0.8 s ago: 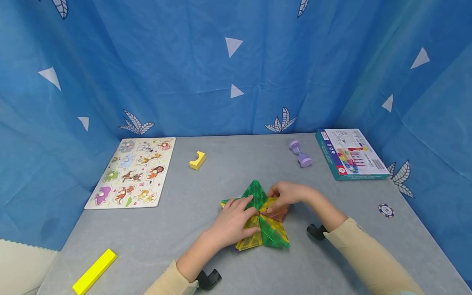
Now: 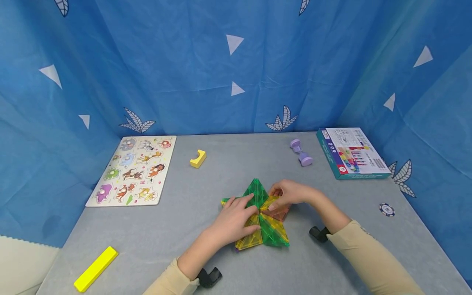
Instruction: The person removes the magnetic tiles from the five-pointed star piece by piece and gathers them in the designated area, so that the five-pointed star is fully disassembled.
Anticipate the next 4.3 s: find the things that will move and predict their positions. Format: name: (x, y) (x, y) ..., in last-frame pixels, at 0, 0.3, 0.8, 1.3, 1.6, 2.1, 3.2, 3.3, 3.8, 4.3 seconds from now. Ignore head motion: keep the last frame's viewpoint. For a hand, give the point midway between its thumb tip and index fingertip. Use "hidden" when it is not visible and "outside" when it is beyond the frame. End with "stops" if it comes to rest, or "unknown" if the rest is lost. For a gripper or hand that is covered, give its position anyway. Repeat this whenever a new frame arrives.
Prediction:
yellow triangular magnetic tile: (277, 211) (277, 210) (277, 209) (279, 205) (280, 203) (279, 201) (278, 198) (278, 197) (274, 187) (257, 183)
small yellow triangular magnetic tile: (270, 202) (270, 201) (269, 200) (271, 198) (272, 196) (273, 196) (272, 192) (272, 191) (269, 183) (264, 185)
pink triangular magnetic tile: (280, 213) (280, 213) (279, 212) (279, 212) (280, 213) (280, 212) (278, 209) (277, 207) (273, 197) (256, 194)
right hand: (269, 205) (269, 205) (269, 203) (271, 201) (272, 200) (274, 196) (276, 190) (276, 189) (276, 179) (263, 175)

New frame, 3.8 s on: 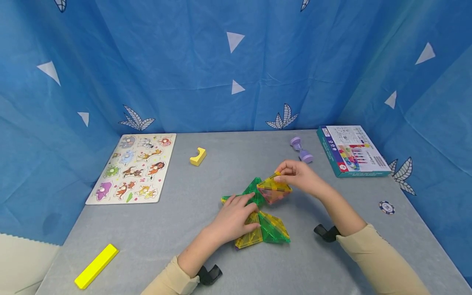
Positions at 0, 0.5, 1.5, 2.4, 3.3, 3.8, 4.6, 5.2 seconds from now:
yellow triangular magnetic tile: (274, 185) (259, 180) (284, 162) (283, 167) stops
small yellow triangular magnetic tile: (269, 181) (264, 184) (254, 189) (254, 191) (256, 188) (261, 164) stops
pink triangular magnetic tile: (274, 195) (257, 193) (244, 192) (245, 193) (249, 192) (235, 173) (224, 175) (223, 176)
left hand: (259, 222) (256, 196) (247, 197) (248, 199) (248, 194) (230, 174) (219, 173) (214, 170)
right hand: (276, 178) (264, 173) (287, 156) (288, 159) (260, 190) (265, 162) (264, 160) (269, 163)

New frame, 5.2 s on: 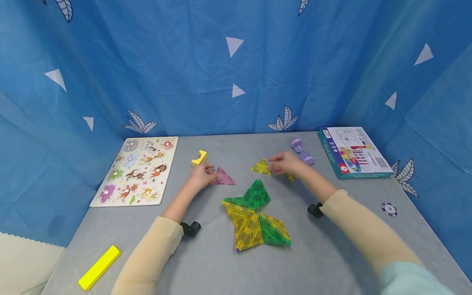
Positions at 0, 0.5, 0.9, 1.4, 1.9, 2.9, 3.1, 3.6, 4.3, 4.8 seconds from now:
green triangular magnetic tile: (263, 193) (263, 193) (261, 191) (261, 192) (262, 193) (268, 179) (284, 167) (309, 177) (312, 182) (312, 182)
left hand: (216, 172) (247, 192) (255, 200) (257, 203) (256, 200) (255, 201) stops
right hand: (270, 165) (264, 185) (258, 193) (258, 195) (258, 195) (270, 185) (287, 174) (313, 180) (285, 187) (261, 199)

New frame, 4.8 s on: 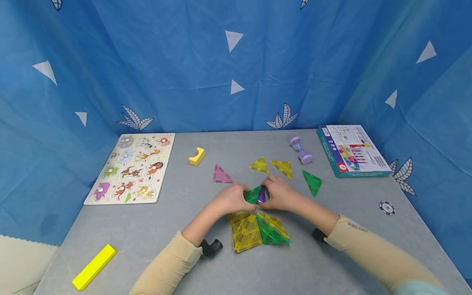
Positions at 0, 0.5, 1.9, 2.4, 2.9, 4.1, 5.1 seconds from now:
purple triangular magnetic tile: (262, 196) (267, 194) (334, 203) stops
green triangular magnetic tile: (252, 195) (253, 196) (256, 198) (254, 201) (252, 203) (237, 162) (241, 163)
left hand: (254, 204) (254, 204) (254, 204) (253, 206) (246, 210) stops
right hand: (259, 198) (267, 195) (267, 197) (256, 204) (257, 204) (244, 158) (265, 229)

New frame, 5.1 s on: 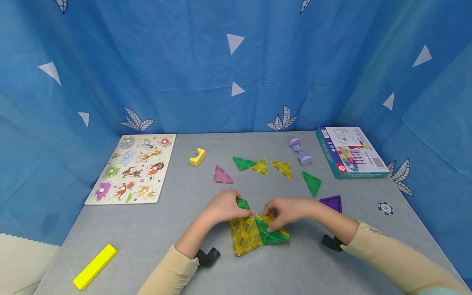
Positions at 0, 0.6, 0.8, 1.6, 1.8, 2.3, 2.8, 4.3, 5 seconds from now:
yellow triangular magnetic tile: (271, 222) (272, 220) (272, 217) (272, 199) (270, 198) (263, 197) (268, 196) (274, 149) (274, 149)
green triangular magnetic tile: (269, 234) (269, 231) (270, 229) (263, 200) (262, 198) (255, 200) (253, 201) (253, 197) (258, 195)
small green triangular magnetic tile: hidden hidden hidden hidden hidden hidden hidden (261, 201) (270, 195)
left hand: (246, 210) (248, 211) (247, 210) (249, 205) (253, 198) (251, 198) (248, 198) (248, 198) (252, 196)
right hand: (266, 229) (268, 225) (268, 222) (268, 194) (265, 193) (261, 191) (272, 190) (274, 157) (272, 193)

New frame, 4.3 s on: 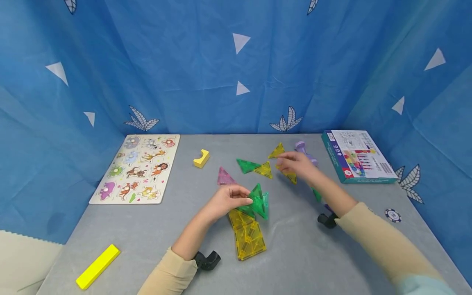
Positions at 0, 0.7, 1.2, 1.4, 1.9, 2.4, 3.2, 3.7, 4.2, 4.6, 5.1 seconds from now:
green triangular magnetic tile: (257, 201) (262, 199) (258, 193) (259, 195) (257, 190) stops
small green triangular magnetic tile: (265, 205) (274, 199) (292, 198) (291, 199) (295, 201) (296, 200) (289, 195) stops
yellow triangular magnetic tile: (254, 244) (254, 244) (254, 244) (254, 244) (254, 244) (254, 244) (254, 244) (254, 244) (253, 242) (258, 239) (275, 235)
left hand: (252, 201) (255, 199) (255, 189) (257, 191) (254, 187) (255, 189) (255, 190) (256, 217) (254, 225) stops
right hand: (279, 160) (276, 197) (296, 193) (293, 194) (296, 193) (298, 193) (295, 185) (277, 202) (258, 236) (259, 227) (279, 227)

